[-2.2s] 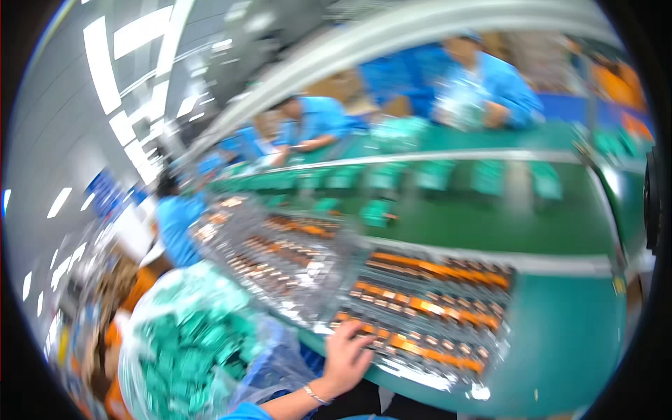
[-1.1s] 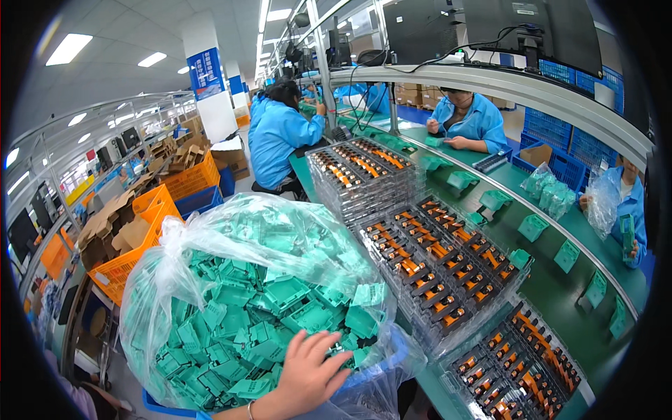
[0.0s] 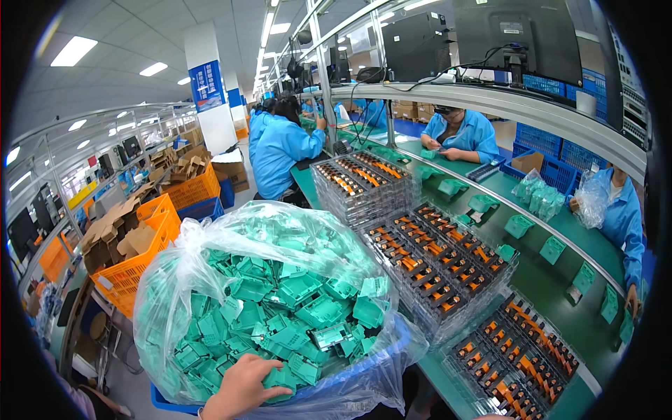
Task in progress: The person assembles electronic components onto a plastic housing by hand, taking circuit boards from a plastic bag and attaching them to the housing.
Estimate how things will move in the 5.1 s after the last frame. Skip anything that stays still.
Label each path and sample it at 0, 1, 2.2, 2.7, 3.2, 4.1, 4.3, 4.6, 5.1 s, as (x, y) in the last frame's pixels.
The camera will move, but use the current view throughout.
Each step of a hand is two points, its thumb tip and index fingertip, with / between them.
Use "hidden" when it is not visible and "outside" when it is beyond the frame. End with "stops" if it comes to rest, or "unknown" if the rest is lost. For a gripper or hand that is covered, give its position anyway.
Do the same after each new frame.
green plastic housing: (279, 380) (427, 345) (483, 343) (487, 347) (412, 344) (309, 340) (390, 372) (442, 403) (440, 406)
left hand: (295, 394)/(287, 371) (416, 343)/(428, 328) (482, 352)/(478, 323) (480, 355)/(479, 330) (397, 353)/(380, 324) (314, 368)/(281, 337) (379, 392)/(362, 351) outside/(428, 388) outside/(425, 398)
right hand: outside (517, 409)/(515, 398) (537, 382)/(534, 376) (525, 382)/(524, 378) (535, 383)/(533, 376) (533, 393)/(531, 386) (502, 410)/(504, 396) (460, 413)/(468, 387) (461, 408)/(459, 397)

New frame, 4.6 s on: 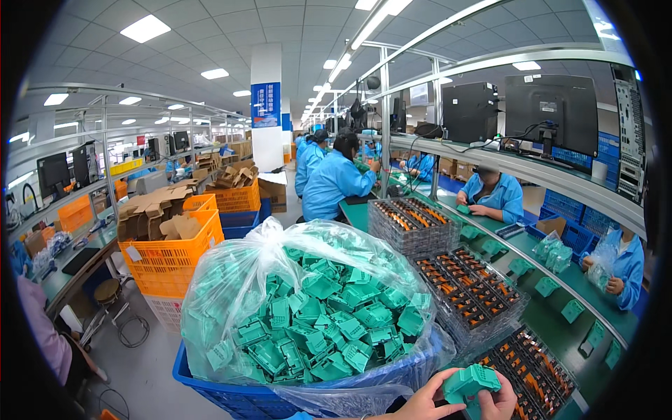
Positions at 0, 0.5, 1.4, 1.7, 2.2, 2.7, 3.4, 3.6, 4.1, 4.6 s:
green plastic housing: (470, 384) (466, 390) (479, 385) (479, 379) (471, 356) (429, 331) (427, 319) (438, 323) (456, 349) (474, 359)
black circuit board with orange ribbon: hidden hidden hidden hidden hidden hidden hidden hidden (578, 367) (567, 389)
left hand: (461, 407)/(460, 370) (448, 406)/(456, 382) (465, 400)/(469, 368) (466, 392)/(471, 361) (455, 365)/(460, 338) (429, 337)/(408, 319) (428, 325)/(410, 312) (438, 332)/(421, 310) (452, 357)/(452, 338) (465, 365)/(466, 352)
right hand: (483, 392)/(489, 373) (483, 392)/(482, 383) (491, 387)/(495, 382) (489, 382)/(492, 375) (481, 373)/(486, 362) (481, 371)/(481, 366) (485, 369)/(484, 365) (492, 379)/(492, 375) (552, 411)/(554, 408) (573, 398)/(568, 391)

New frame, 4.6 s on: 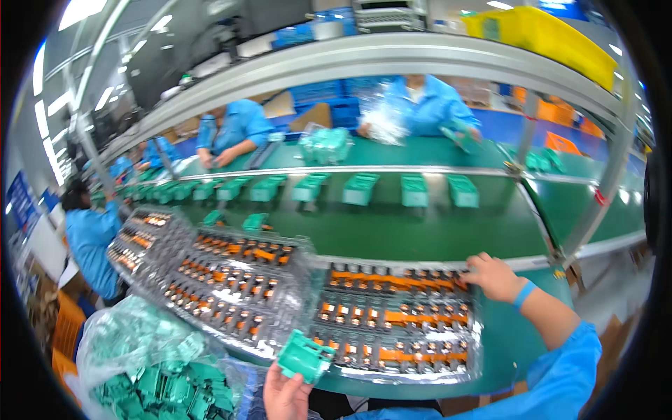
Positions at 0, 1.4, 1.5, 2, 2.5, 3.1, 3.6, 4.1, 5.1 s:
green plastic housing: (304, 357) (331, 357) (330, 360) (336, 367) (311, 343) (353, 233) (345, 239) stops
black circuit board with orange ribbon: (462, 280) (351, 338) (350, 342) (355, 356) (350, 322) (372, 222) (358, 235) stops
green plastic housing: hidden hidden hidden hidden hidden hidden (181, 392) (169, 393) (299, 368)
left hand: (298, 379)/(288, 358) (341, 374)/(314, 345) (341, 375)/(316, 347) (350, 381)/(324, 350) (351, 383)/(317, 348) (193, 409)/(169, 392) (196, 411)/(177, 392) (175, 414)/(163, 405) (278, 388)/(285, 354)
right hand: (481, 281)/(466, 280) (366, 343)/(367, 333) (366, 348)/(366, 339) (368, 360)/(374, 351) (384, 311)/(387, 303) (387, 218)/(392, 221) (388, 224)/(391, 227) (457, 244)/(453, 243) (466, 288)/(458, 281)

